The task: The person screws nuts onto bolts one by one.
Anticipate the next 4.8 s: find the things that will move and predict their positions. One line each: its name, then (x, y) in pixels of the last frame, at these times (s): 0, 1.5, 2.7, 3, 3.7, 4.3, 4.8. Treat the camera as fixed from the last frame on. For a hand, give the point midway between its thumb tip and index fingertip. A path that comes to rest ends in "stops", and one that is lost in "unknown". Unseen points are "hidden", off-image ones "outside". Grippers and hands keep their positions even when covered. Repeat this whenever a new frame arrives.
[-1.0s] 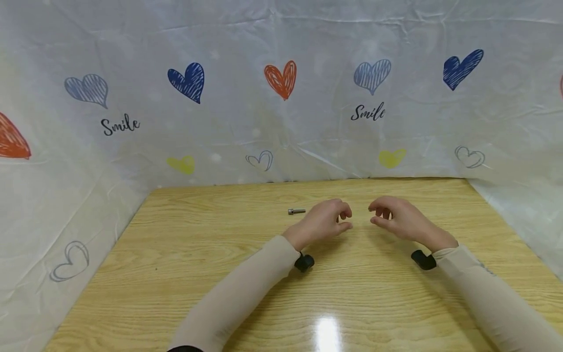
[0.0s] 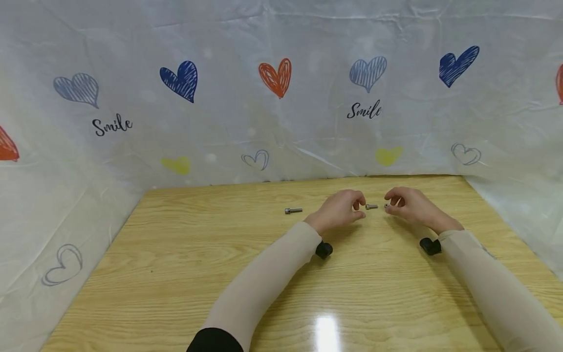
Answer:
silver socket-head bolt: (371, 206) (373, 208) (366, 205) (360, 207) (342, 210) (326, 213) (315, 215)
small silver nut: (387, 205) (388, 208) (379, 203) (374, 204) (354, 209) (335, 213) (323, 214)
left hand: (346, 209) (349, 209) (344, 205) (339, 207) (322, 211) (305, 215) (294, 216)
right hand: (366, 203) (366, 206) (360, 201) (355, 203) (335, 211) (318, 215) (305, 215)

